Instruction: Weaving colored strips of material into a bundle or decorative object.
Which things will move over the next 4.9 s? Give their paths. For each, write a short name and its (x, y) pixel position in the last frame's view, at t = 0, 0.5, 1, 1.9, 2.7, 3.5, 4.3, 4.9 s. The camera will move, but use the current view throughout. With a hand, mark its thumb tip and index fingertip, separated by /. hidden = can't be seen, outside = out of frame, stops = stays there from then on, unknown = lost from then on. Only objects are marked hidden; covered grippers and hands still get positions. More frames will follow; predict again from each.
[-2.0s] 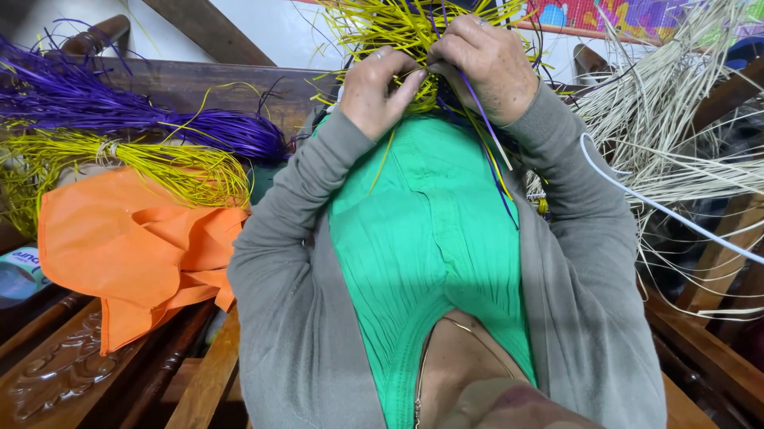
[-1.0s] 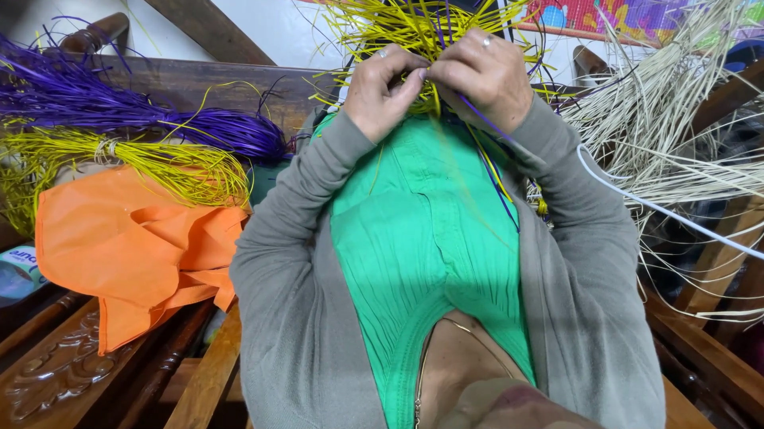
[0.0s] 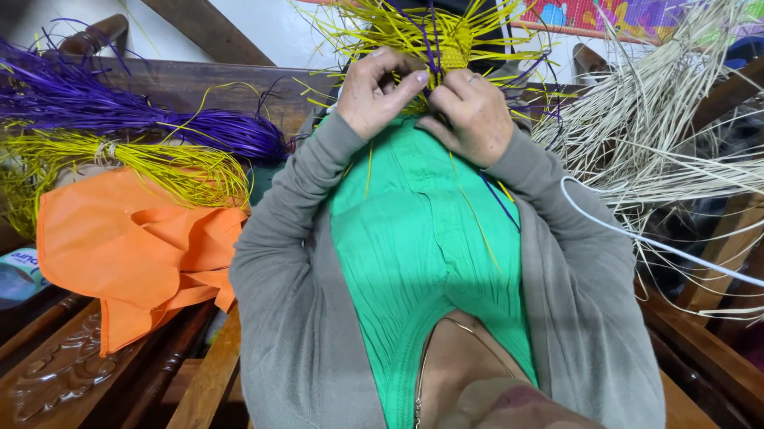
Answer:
yellow and purple woven piece with loose strands: (432, 45) (427, 45) (425, 44) (413, 42) (433, 46) (434, 52) (434, 57) (411, 50)
left hand: (423, 75)/(419, 75) (417, 62)/(417, 73) (423, 76)/(426, 72) (421, 75)/(416, 75) (423, 72)/(420, 76) (424, 78)/(425, 78) (421, 59)/(431, 64) (436, 74)/(430, 67)
right hand: (414, 120)/(440, 103) (412, 116)/(437, 106) (434, 67)/(430, 44) (410, 61)/(405, 56) (442, 84)/(449, 82) (440, 96)/(446, 93) (430, 113)/(431, 105) (442, 104)/(442, 86)

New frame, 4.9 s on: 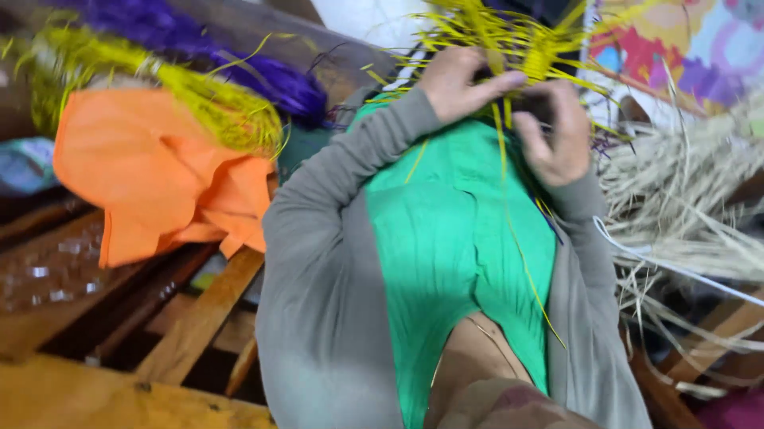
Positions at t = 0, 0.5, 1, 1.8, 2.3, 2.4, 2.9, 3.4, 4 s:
yellow and purple woven piece with loose strands: (516, 50) (498, 56) stops
bundle of purple strips: (209, 50) (231, 68) (239, 67) (247, 96) (244, 98) (244, 98) (244, 97) (248, 96) (251, 95)
left hand: (521, 82)/(512, 73) (327, 65)/(307, 50) (335, 75)/(336, 68) (358, 91)/(353, 88) (358, 103)/(361, 101) (359, 106)/(361, 103) (357, 105)/(360, 104) (355, 103)/(360, 101) (357, 100)/(373, 92)
right hand: (519, 112)/(524, 95) (552, 75)/(565, 81) (442, 141)/(444, 128) (364, 117)/(374, 117) (377, 120)/(382, 122) (378, 123)/(381, 124) (375, 128)/(382, 126) (368, 125)/(370, 122) (368, 128)/(370, 123)

